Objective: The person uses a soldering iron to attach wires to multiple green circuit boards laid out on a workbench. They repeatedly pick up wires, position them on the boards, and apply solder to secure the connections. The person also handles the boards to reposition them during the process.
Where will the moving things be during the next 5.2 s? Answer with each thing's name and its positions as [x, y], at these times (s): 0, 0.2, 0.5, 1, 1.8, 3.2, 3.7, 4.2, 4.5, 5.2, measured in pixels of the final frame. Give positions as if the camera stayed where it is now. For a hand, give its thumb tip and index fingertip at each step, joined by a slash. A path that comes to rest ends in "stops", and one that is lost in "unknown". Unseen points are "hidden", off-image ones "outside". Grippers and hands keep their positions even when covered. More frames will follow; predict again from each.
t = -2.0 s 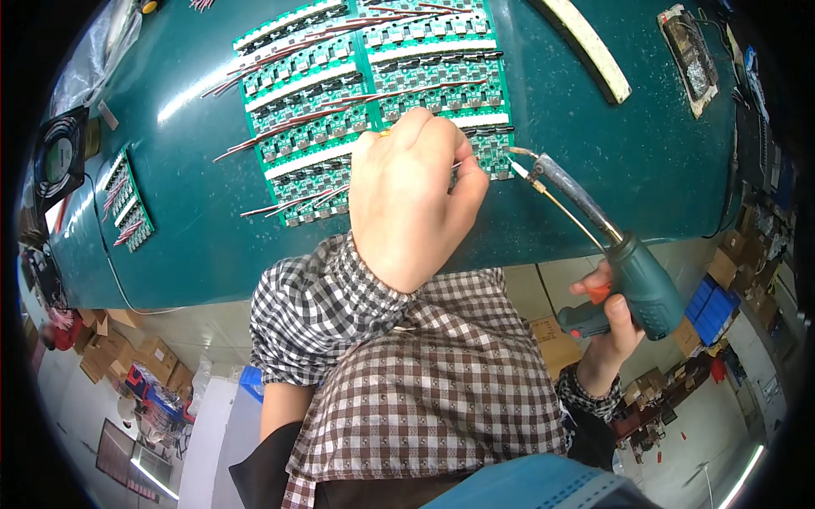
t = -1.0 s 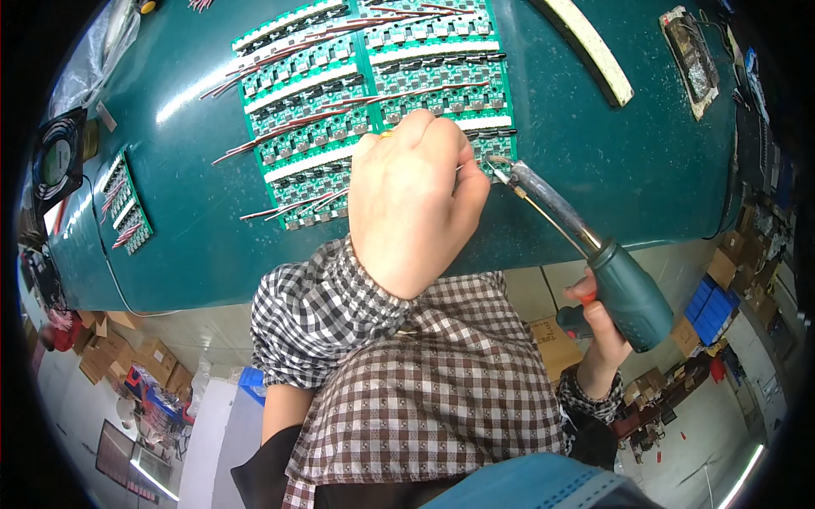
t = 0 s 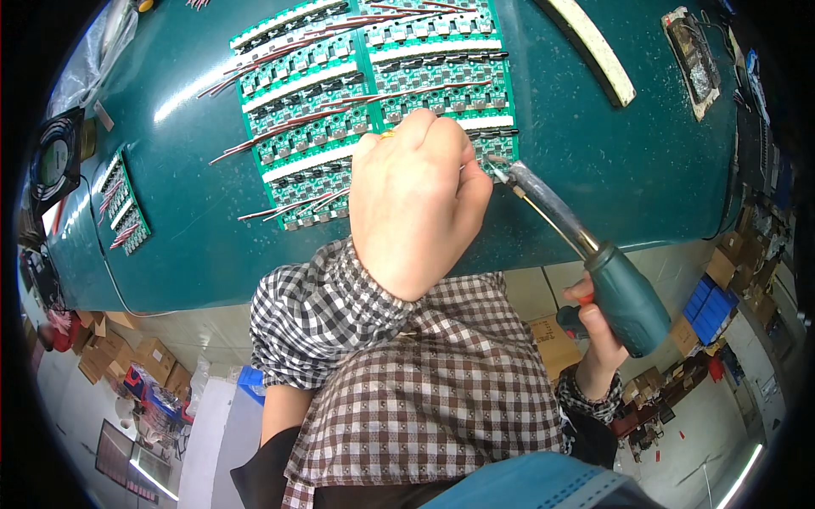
right hand: [586, 309]/[595, 263] [588, 312]/[596, 266] [583, 308]/[593, 265] [590, 311]/[598, 269] [581, 306]/[594, 264] [582, 313]/[590, 269] [577, 309]/[590, 267] [565, 312]/[594, 268] [572, 314]/[595, 270] [583, 312]/[593, 271]

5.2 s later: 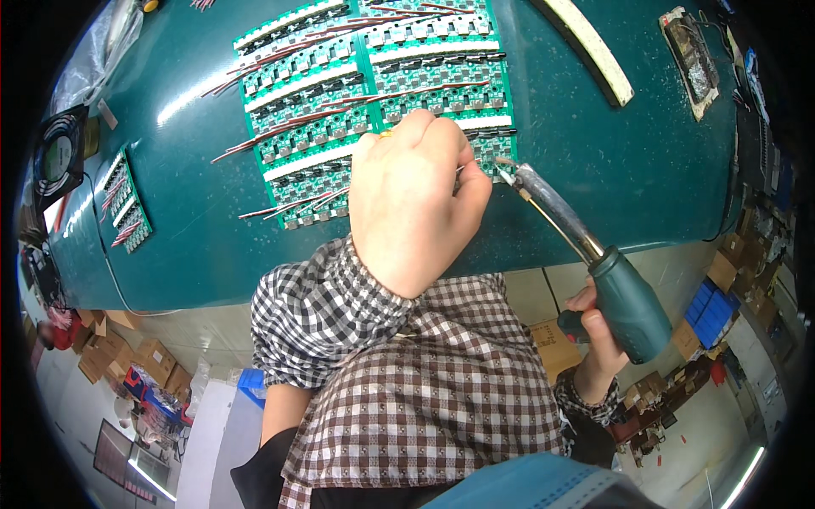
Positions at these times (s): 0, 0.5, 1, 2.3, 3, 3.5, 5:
green soldering gun: [614, 272] [612, 273] [604, 270] [600, 270] [743, 185] [720, 256] [655, 259]
red, white and black wire lead: [460, 168] [455, 170] [456, 170] [454, 168] [451, 173] [436, 176] hidden
left hand: [458, 164]/[455, 163] [454, 167]/[452, 164] [456, 165]/[453, 165] [453, 164]/[453, 164] [460, 166]/[454, 169] [452, 173]/[447, 173] [470, 162]/[469, 134]
right hand: [584, 314]/[594, 273] [586, 314]/[590, 274] [579, 311]/[587, 272] [558, 314]/[591, 267] [733, 209]/[732, 197] [713, 272]/[701, 242] [651, 294]/[623, 254]

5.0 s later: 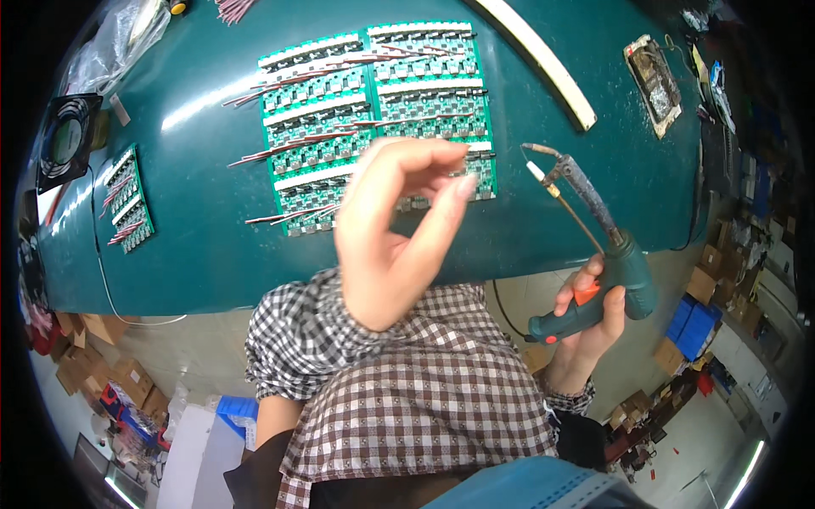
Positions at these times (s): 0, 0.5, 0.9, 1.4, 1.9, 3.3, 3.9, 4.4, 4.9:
green soldering gun: [621, 258] [606, 275] [583, 278] [580, 274] [579, 274] [577, 280] [589, 281] [619, 250] [628, 229]
left hand: [460, 178]/[460, 156] [438, 190]/[442, 183] [445, 188]/[444, 183] [444, 188]/[444, 185] unknown
right hand: [621, 288]/[593, 258] [592, 310]/[584, 273] [560, 315]/[557, 292] [556, 313]/[554, 289] [554, 312]/[554, 289] [543, 317]/[561, 283] [559, 317]/[570, 285] [619, 273]/[597, 251] [632, 253]/[604, 231]

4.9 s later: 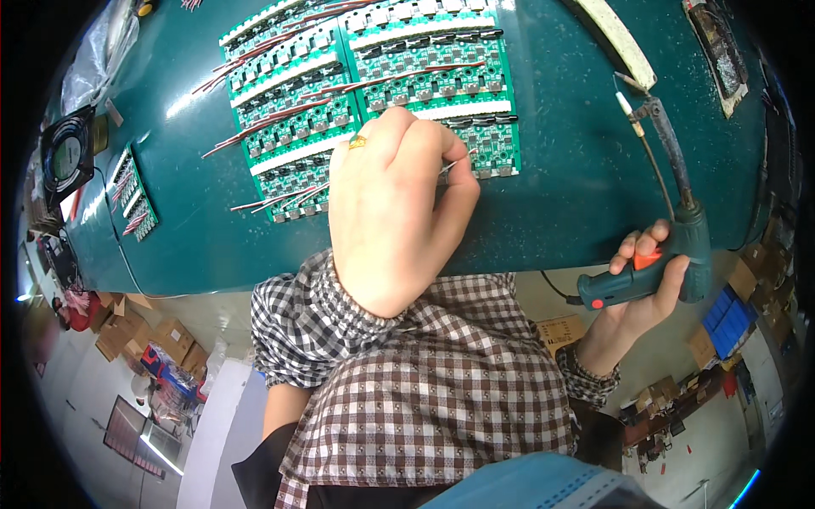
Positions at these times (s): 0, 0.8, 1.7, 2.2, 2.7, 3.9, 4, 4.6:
green soldering gun: [688, 229] [699, 225] [712, 202] [711, 202] [730, 227] [673, 183] [680, 172] [686, 194]
red, white and black wire lead: [448, 168] [439, 161] [432, 174] [432, 174] [432, 174] hidden hidden hidden
red, white and black wire lead: hidden hidden hidden hidden hidden [525, 192] [503, 170] [475, 176]
left hand: [446, 164]/[447, 159] [388, 177]/[383, 172] outside/[209, 0] outside/[202, 2] [270, 76]/[279, 63] [536, 199]/[523, 189] [512, 177]/[499, 168] [478, 177]/[481, 170]
right hand: [688, 260]/[659, 226] [704, 256]/[672, 224] [715, 227]/[689, 203] [713, 228]/[684, 196] [721, 261]/[693, 213] [587, 215]/[627, 169] [614, 207]/[635, 162] [674, 243]/[646, 180]

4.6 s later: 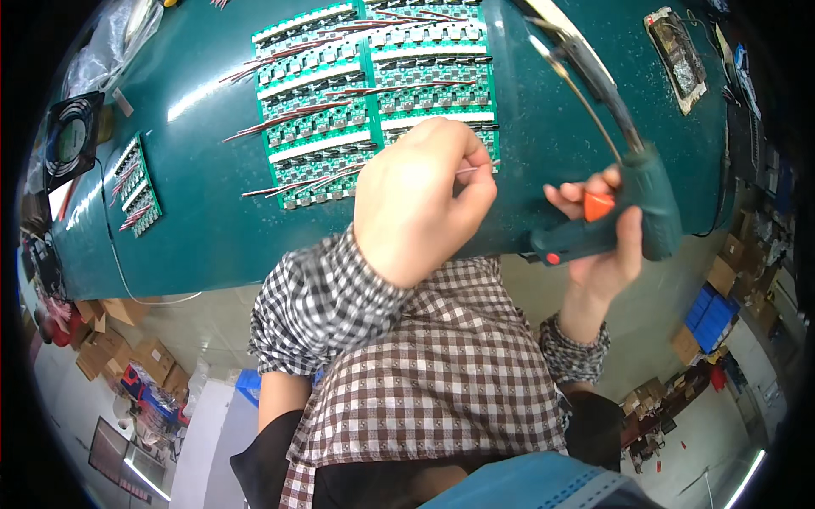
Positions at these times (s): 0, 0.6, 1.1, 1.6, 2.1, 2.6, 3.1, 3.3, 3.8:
green soldering gun: [642, 174] [653, 244] [640, 250] [623, 256] [611, 255] stops
red, white and black wire lead: [470, 169] [459, 159] [466, 157] [461, 154] [463, 153] hidden hidden hidden hidden
left hand: [472, 171]/[475, 164] [460, 162]/[460, 154] [465, 154]/[460, 152] stops
right hand: [636, 215]/[608, 168] [650, 279]/[625, 236] [632, 284]/[617, 241] [610, 294]/[602, 255] [592, 292]/[591, 255] [586, 293]/[587, 255] stops

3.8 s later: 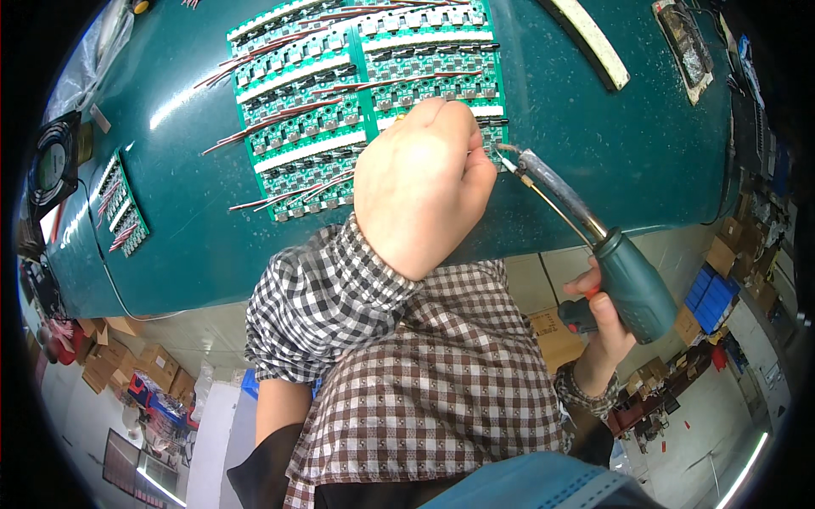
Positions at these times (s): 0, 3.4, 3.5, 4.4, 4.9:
green soldering gun: [618, 255] [616, 259] [616, 258] [623, 258] [671, 245]
right hand: [596, 297]/[598, 254] [592, 303]/[596, 258] [591, 302]/[596, 257] [598, 303]/[601, 263] [674, 278]/[644, 243]

